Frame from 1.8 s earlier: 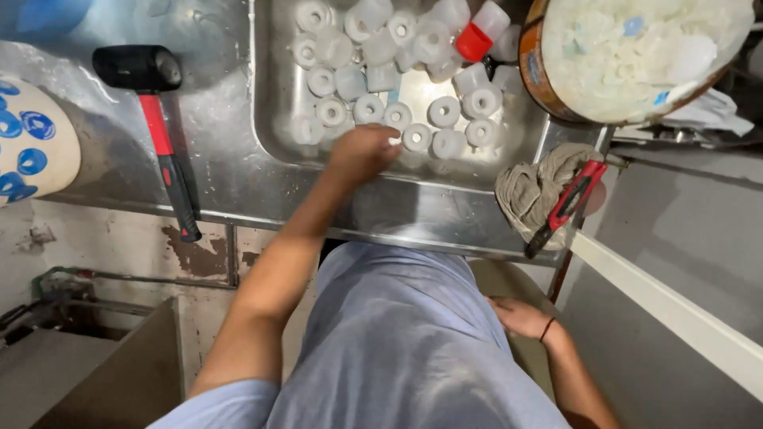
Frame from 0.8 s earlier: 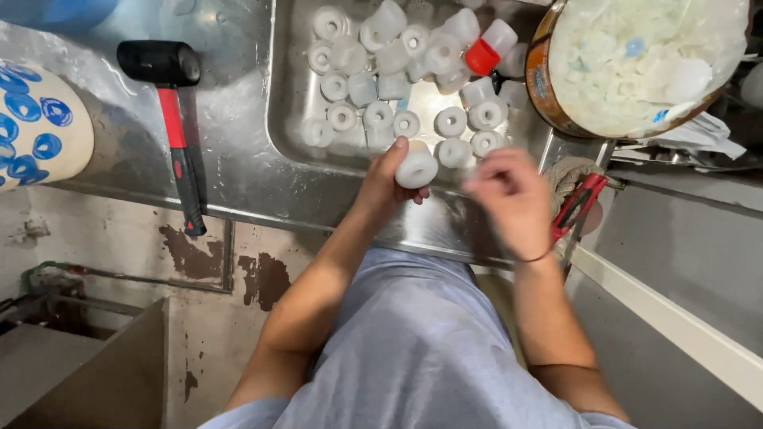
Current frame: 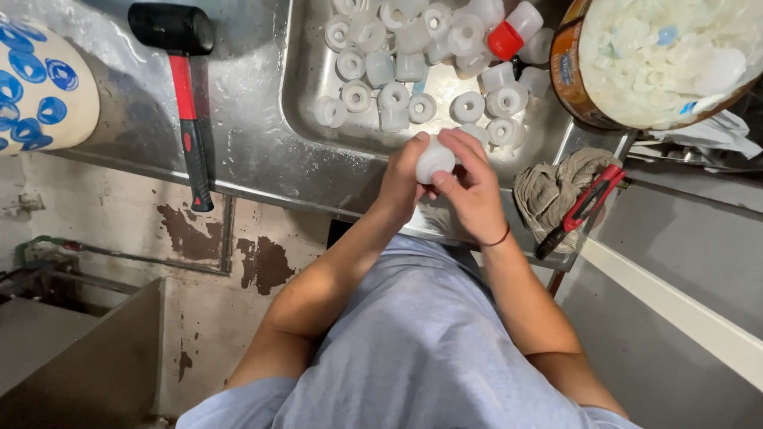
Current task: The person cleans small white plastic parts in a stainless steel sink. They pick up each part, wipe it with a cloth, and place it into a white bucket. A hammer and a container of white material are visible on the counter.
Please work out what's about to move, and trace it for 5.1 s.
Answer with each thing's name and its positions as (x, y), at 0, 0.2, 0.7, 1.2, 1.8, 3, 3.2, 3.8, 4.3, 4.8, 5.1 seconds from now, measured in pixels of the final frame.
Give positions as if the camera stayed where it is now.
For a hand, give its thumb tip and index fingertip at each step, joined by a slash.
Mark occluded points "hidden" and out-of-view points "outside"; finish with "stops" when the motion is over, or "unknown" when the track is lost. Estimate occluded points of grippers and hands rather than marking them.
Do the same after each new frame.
red and black rubber mallet: (182, 86) (182, 86) (182, 86) (182, 86) (404, 121) (339, 143) (215, 176) (51, 77) (50, 97) stops
white plastic cap: (434, 162) (434, 166) outside hidden hidden hidden hidden hidden hidden hidden hidden
white plastic cap: (421, 108) (421, 108) (421, 108) (421, 108) (421, 108) (421, 108) (421, 108) (421, 108) (421, 108) (440, 103) (432, 135)
left hand: (429, 131)/(444, 163) (424, 144)/(442, 161) (26, 127)/outside (153, 118)/(119, 102) (322, 209)/(281, 156) (362, 239)/(350, 201) (296, 200)/(275, 178) (99, 119)/(79, 113) (401, 144)/(407, 122) (431, 123)/(430, 121) (415, 144)/(427, 138)
right hand: (434, 173)/(443, 135) (418, 178)/(422, 145) (450, 167)/(450, 141) (471, 195)/(468, 180) (386, 136)/(383, 108) (326, 149)/(322, 157) (208, 179)/(192, 157) (447, 172)/(444, 161) (496, 119)/(494, 114) (640, 64)/(644, 46) (648, 63)/(653, 58)

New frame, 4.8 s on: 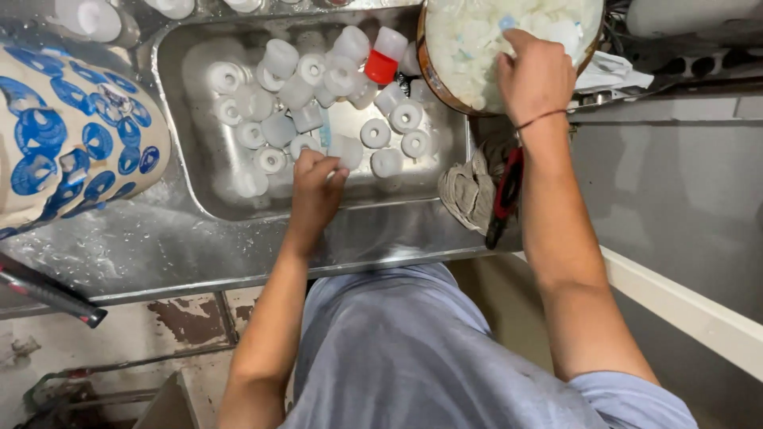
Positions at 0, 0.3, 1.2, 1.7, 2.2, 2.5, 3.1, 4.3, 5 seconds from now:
white plastic cap: (345, 151) (345, 186) (327, 204) (288, 233) (268, 248) (287, 251) (246, 256) outside hidden
small white plastic plug: hidden hidden (377, 217) (376, 259) (375, 296) (375, 318) (249, 288) hidden hidden
left hand: (344, 171)/(343, 169) (331, 200)/(341, 190) (301, 186)/(328, 197) (262, 208)/(295, 224) (244, 222)/(281, 243) (268, 227)/(297, 248) (225, 248)/(250, 256) outside (284, 151)/(273, 143)
right hand: (506, 57)/(503, 40) (514, 52)/(517, 46) (344, 222)/(351, 194) (307, 244)/(304, 242) (390, 340)/(389, 342) (369, 331)/(368, 302) (225, 282)/(258, 278) (283, 260)/(292, 228) (423, 215)/(425, 197)

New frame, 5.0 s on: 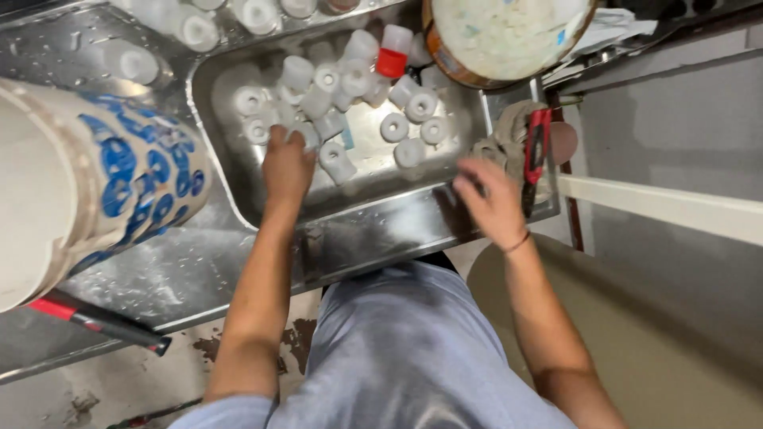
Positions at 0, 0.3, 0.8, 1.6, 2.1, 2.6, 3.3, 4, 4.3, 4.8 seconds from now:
white plastic cap: (303, 135) (329, 190) (334, 175) (301, 222) outside hidden hidden hidden hidden hidden
white plastic cap: (395, 126) (395, 126) (395, 126) (395, 126) (395, 126) (395, 126) (353, 176) (341, 198) (308, 222) outside
left hand: (312, 154)/(300, 148) (342, 197)/(330, 187) (328, 186)/(337, 171) (306, 221)/(323, 229) outside (382, 160)/(386, 134) (369, 172)/(346, 155) (318, 176)/(348, 176) (292, 205)/(309, 210) outside
right hand: (459, 182)/(457, 165) (508, 12)/(512, 1) (523, 1)/outside (298, 242)/(288, 212) (304, 260)/(301, 224) (393, 255)/(392, 234) (511, 24)/(516, 5) (349, 215)/(352, 206) (300, 239)/(300, 207) (320, 256)/(314, 230)

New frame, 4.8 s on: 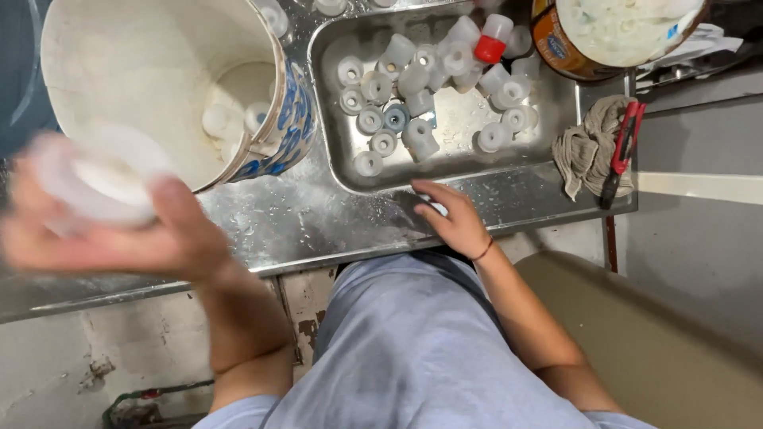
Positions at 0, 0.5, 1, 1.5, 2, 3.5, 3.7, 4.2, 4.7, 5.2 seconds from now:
white plastic cap: (495, 137) (494, 136) (487, 130) (487, 155) (439, 163) hidden hidden hidden hidden hidden
white plastic cap: hidden hidden (493, 138) (493, 138) (493, 138) (487, 139) (498, 126) (487, 128) (473, 164) (417, 197)
small white plastic plug: hidden hidden hidden hidden hidden hidden hidden (625, 19) (484, 178) hidden
left hand: (141, 180)/(31, 201) (493, 154)/(499, 115) (511, 138)/(484, 111) (524, 157)/(495, 132) (431, 148)/(448, 170) (468, 151)/(475, 142) (501, 136)/(481, 142) (476, 122)/(495, 126) (464, 145)/(478, 168) (406, 178)/(424, 205)
right hand: (417, 208)/(412, 185) (496, 207)/(492, 192) (622, 18)/(643, 19) (654, 18)/(644, 6) (452, 179)/(458, 165) (572, 162)/(563, 156) (627, 23)/(629, 8) (629, 17)/(616, 24) (474, 185)/(501, 130) (412, 211)/(413, 171)

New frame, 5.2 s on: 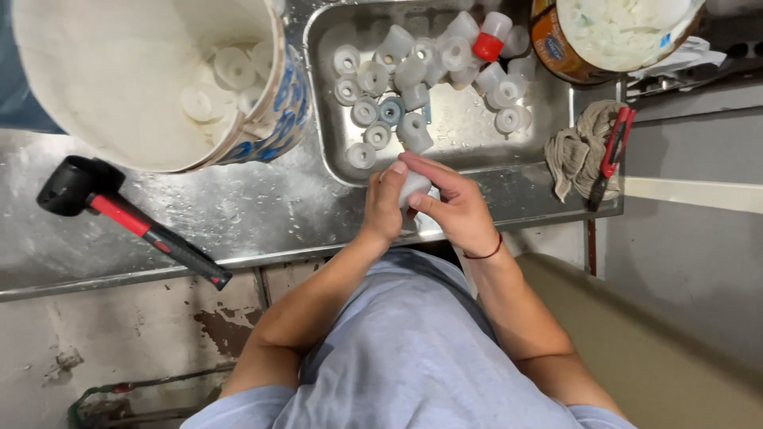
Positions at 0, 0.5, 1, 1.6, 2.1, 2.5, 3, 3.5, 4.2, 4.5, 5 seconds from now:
white plastic cap: (412, 187) (180, 163) hidden hidden hidden hidden hidden hidden hidden hidden hidden
white plastic cap: (412, 125) (412, 125) (415, 126) (423, 129) (470, 132) (478, 140) (421, 166) (146, 96) hidden hidden hidden
white plastic cap: (418, 141) (418, 141) (418, 141) (418, 141) (418, 141) (418, 141) (418, 141) (418, 141) (437, 134) (459, 117) (486, 127)
small white plastic plug: hidden hidden hidden hidden (628, 36) (495, 146) hidden hidden hidden hidden hidden
left hand: (402, 167)/(418, 196) (223, 164)/(126, 148) (432, 136)/(414, 123) (439, 131)/(427, 112) (468, 123)/(470, 120) (462, 128)/(481, 147) (411, 159)/(417, 175) (177, 119)/(65, 73) (439, 133)/(429, 142) (446, 128)/(451, 132) (462, 103)/(492, 122)
right hand: (406, 200)/(409, 161) (426, 186)/(423, 160) (475, 227)/(473, 211) (635, 19)/(638, 1) (626, 37)/(619, 30) (498, 149)/(504, 143) (416, 177)/(417, 151) (410, 190)/(413, 162) (561, 160)/(563, 143) (620, 21)/(615, 0) (576, 95)/(571, 87)

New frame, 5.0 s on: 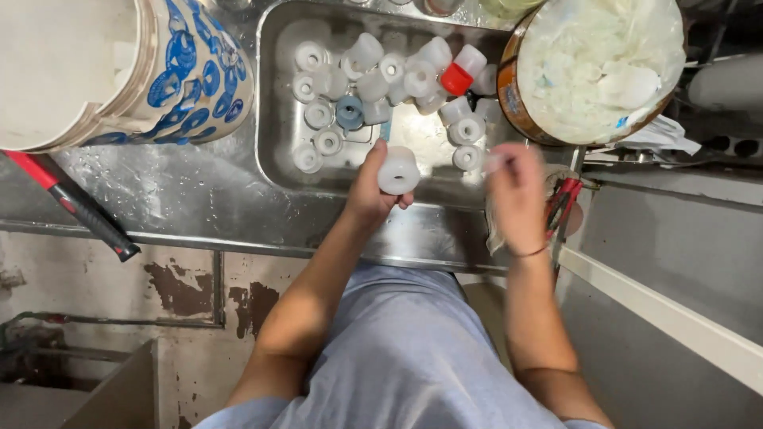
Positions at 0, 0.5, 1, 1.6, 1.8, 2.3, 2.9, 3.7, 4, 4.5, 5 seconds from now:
white plastic cap: (398, 172) (382, 179) (339, 190) (324, 182) (333, 194) (330, 204) (143, 176) hidden hidden hidden hidden
white plastic cap: (328, 141) (328, 141) (328, 141) (328, 141) (328, 141) (328, 141) (328, 141) (325, 143) (362, 137) (394, 205) (367, 193)
small white plastic plug: (494, 161) (374, 198) hidden hidden hidden hidden hidden hidden hidden hidden hidden
left hand: (381, 140)/(412, 166) (373, 157)/(382, 178) (324, 170)/(328, 193) (298, 164)/(319, 186) (305, 167)/(332, 191) (302, 173)/(322, 205) (153, 224)/(26, 200) (335, 154)/(327, 144) (366, 156)/(362, 151) (377, 195)/(392, 211) (361, 172)/(380, 192)
right hand: (497, 162)/(494, 152) (372, 200)/(383, 205) (310, 213)/(323, 169) (287, 196)/(296, 173) (295, 194)/(309, 166) (285, 211)/(314, 173) (412, 259)/(385, 288) (477, 249)/(470, 266) (536, 163)/(537, 162) (608, 86)/(609, 82) (369, 216)/(379, 206)

